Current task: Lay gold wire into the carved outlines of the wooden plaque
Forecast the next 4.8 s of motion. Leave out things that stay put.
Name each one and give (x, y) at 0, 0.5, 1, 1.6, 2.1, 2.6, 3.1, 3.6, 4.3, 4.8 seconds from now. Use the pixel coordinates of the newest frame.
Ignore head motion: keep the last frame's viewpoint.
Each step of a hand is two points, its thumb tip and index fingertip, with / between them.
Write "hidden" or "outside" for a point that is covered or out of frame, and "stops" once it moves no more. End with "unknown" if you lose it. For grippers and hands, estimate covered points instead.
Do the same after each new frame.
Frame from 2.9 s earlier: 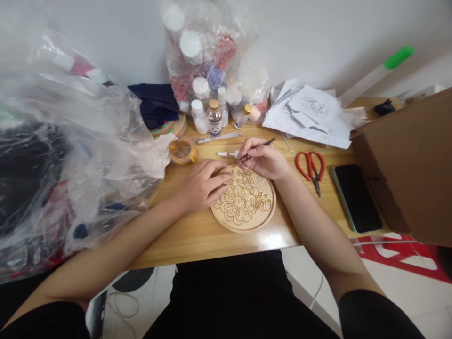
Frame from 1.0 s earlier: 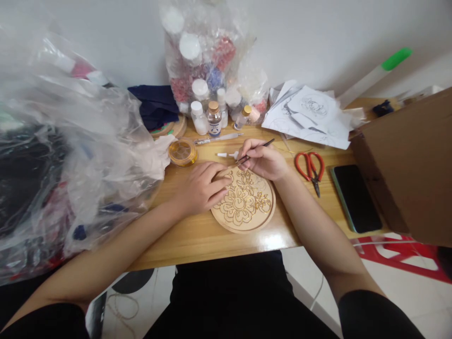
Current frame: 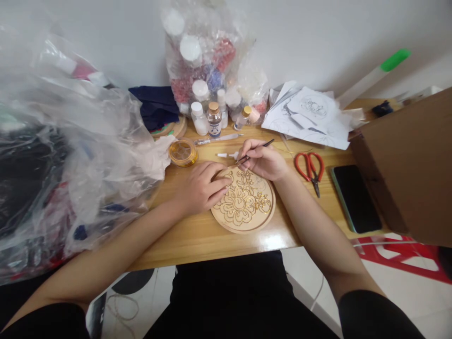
right hand: (246, 155)/(244, 156) (246, 155)/(245, 156) (247, 155)/(244, 156) (247, 155)/(245, 155) (247, 155)/(245, 155) (247, 155)/(245, 155) (246, 155)/(245, 155) (246, 155)/(245, 155) (247, 153)/(246, 155) (241, 164)/(239, 158)

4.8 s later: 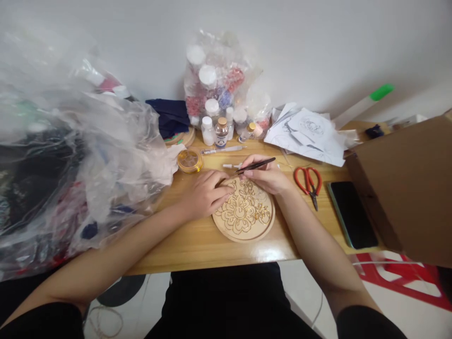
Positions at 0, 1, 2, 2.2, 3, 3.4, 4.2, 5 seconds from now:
dark metal tweezers: (255, 166) (250, 172) (253, 175) stops
right hand: (245, 175)/(243, 168) (240, 184)/(238, 176) (240, 187)/(241, 184) stops

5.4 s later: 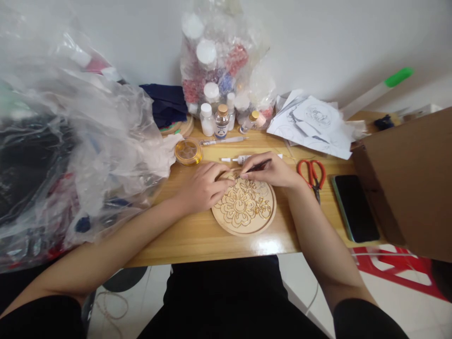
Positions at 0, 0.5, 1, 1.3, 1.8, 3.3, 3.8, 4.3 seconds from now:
dark metal tweezers: (254, 168) (254, 167) (265, 149) (251, 154) (252, 175) (250, 181) stops
right hand: (241, 179)/(242, 177) (241, 179)/(242, 178) (251, 156)/(253, 149) (254, 161)/(252, 151) (245, 178)/(246, 173) (246, 180)/(242, 182) stops

